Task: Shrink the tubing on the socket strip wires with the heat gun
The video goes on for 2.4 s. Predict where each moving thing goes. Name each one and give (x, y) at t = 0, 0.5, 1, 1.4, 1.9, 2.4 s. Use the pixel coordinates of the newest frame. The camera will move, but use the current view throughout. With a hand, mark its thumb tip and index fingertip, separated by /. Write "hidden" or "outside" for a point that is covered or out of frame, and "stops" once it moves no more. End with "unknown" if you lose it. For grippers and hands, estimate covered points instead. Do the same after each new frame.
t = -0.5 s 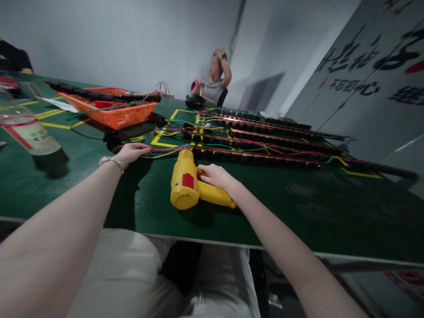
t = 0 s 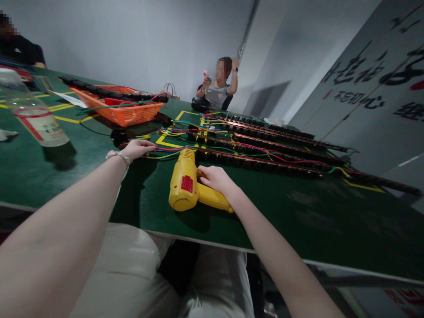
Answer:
yellow heat gun: (188, 185) (166, 186) (154, 186) (165, 186) (185, 182) (177, 185)
right hand: (200, 177)/(198, 175) (181, 178)/(179, 175) (170, 178)/(169, 175) (177, 178)/(176, 176) (196, 177)/(194, 175) (190, 179)/(187, 176)

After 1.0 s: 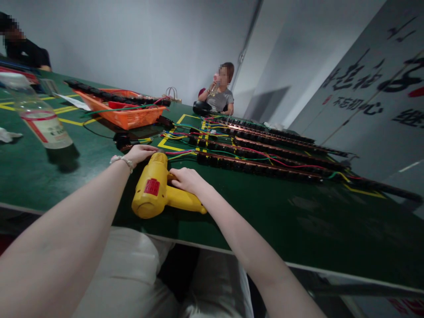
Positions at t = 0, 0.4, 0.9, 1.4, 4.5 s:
yellow heat gun: (156, 189) (166, 189) (186, 186) (178, 188) (178, 188)
right hand: (171, 181)/(170, 178) (178, 181)/(177, 179) (197, 180)/(195, 178) (191, 182)/(188, 179) (191, 183)/(191, 181)

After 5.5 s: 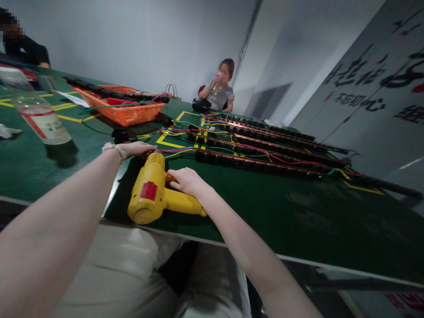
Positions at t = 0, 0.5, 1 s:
yellow heat gun: (153, 192) (174, 187) (190, 186)
right hand: (169, 183)/(168, 180) (187, 180)/(186, 177) (201, 180)/(199, 176)

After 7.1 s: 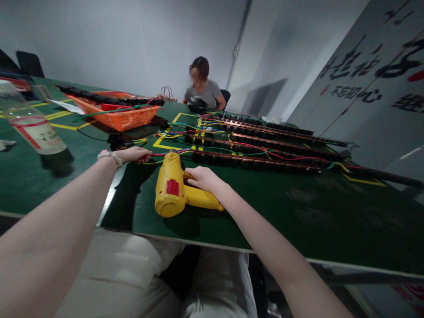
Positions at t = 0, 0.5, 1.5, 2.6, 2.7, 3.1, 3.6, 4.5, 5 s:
yellow heat gun: (174, 188) (186, 184) (181, 185) (166, 182) (171, 182) (183, 181) (168, 185) (145, 187) (178, 182)
right hand: (187, 180)/(186, 178) (197, 177)/(196, 175) (191, 178)/(190, 175) (177, 176)/(179, 175) (182, 176)/(183, 175) (193, 175)/(192, 173) (181, 178)/(180, 175) (159, 180)/(161, 178) (186, 177)/(186, 176)

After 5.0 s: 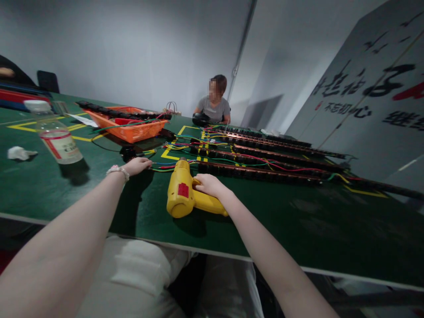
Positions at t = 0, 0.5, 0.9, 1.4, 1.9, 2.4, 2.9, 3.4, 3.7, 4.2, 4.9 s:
yellow heat gun: (185, 192) (191, 191) (163, 195) (145, 197) (162, 195) (182, 192) (184, 193) (183, 193) (171, 193) (148, 197) (173, 193)
bundle of colored socket strip wires: (168, 167) (170, 167) (175, 165) (173, 167) (175, 167) (168, 168) (169, 167) (169, 167) (179, 165) (172, 168) (178, 165)
right hand: (193, 187)/(193, 185) (199, 186)/(198, 186) (177, 189)/(178, 188) (160, 190)/(163, 189) (175, 189)/(177, 187) (192, 187)/(194, 187) (193, 187)/(195, 187) (194, 187)/(195, 185) (182, 187)/(183, 185) (161, 189)/(164, 187) (184, 187)/(184, 186)

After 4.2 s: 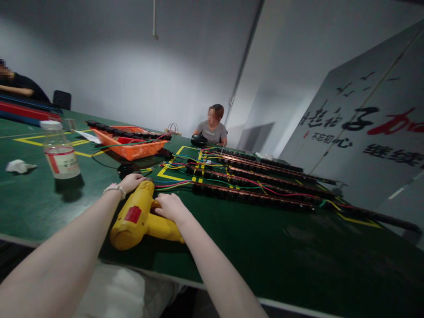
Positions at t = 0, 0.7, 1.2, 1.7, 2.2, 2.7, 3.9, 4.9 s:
yellow heat gun: (138, 216) (165, 213) (178, 212) (151, 218) (144, 217) (177, 214) (142, 217) (173, 215)
right hand: (153, 209)/(156, 207) (176, 207)/(177, 206) (189, 207)/(190, 207) (165, 209)/(167, 208) (159, 209)/(161, 208) (187, 208)/(188, 208) (158, 209)/(160, 206) (183, 208)/(184, 208)

